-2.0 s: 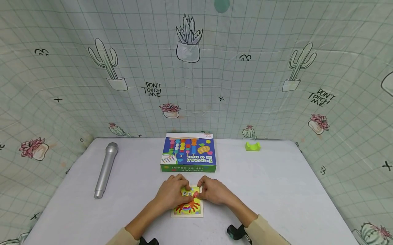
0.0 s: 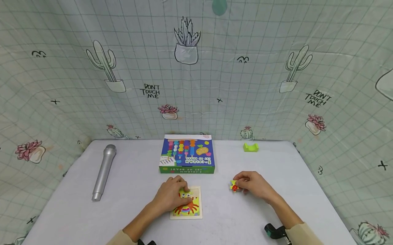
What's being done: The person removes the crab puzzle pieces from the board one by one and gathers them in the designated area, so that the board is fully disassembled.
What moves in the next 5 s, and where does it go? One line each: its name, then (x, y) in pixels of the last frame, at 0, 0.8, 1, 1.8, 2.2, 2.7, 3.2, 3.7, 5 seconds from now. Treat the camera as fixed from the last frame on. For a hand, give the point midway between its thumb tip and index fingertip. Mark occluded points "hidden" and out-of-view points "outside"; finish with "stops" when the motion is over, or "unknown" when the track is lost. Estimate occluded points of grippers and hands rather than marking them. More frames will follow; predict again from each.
right hand: (235, 180) (239, 185) (240, 185) (239, 185) (240, 185) (235, 182) (208, 192) (195, 194) (194, 193)

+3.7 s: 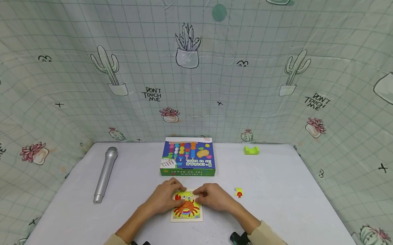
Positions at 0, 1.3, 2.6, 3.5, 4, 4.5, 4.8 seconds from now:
yellow puzzle piece with crab eyes: (187, 195) (187, 195) (187, 195) (187, 195) (187, 194) (203, 183) (220, 183)
right hand: (196, 196) (195, 195) (194, 196) (194, 195) (195, 194) (210, 183) (225, 181)

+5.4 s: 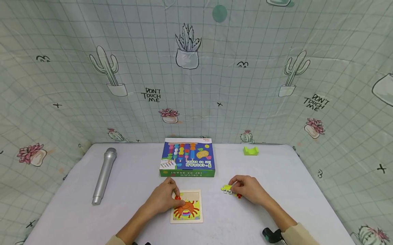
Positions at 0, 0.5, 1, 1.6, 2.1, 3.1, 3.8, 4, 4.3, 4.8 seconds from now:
right hand: (231, 186) (232, 186) (231, 187) (230, 187) (230, 188) (197, 195) (188, 198) (187, 199) (186, 200) (185, 197)

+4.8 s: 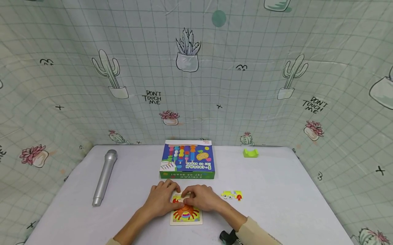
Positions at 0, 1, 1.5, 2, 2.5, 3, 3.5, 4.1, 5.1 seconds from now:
yellow puzzle piece with red crab claw: (177, 199) (178, 198) (183, 197) (206, 195) (217, 194) (217, 195) (217, 196) (218, 196) hidden
right hand: (184, 198) (185, 196) (191, 194) (210, 189) (219, 188) (219, 189) (219, 189) (220, 190) (205, 196)

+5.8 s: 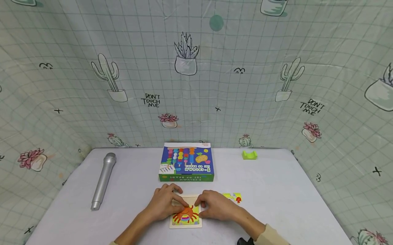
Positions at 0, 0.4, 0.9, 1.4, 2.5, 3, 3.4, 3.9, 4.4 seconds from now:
yellow puzzle piece with orange crab legs: (195, 210) (195, 210) (195, 210) (195, 210) (195, 209) (194, 210) (203, 206) (223, 206) (237, 210)
right hand: (198, 210) (198, 210) (198, 210) (197, 211) (197, 210) (197, 207) (207, 202) (227, 201) (239, 205)

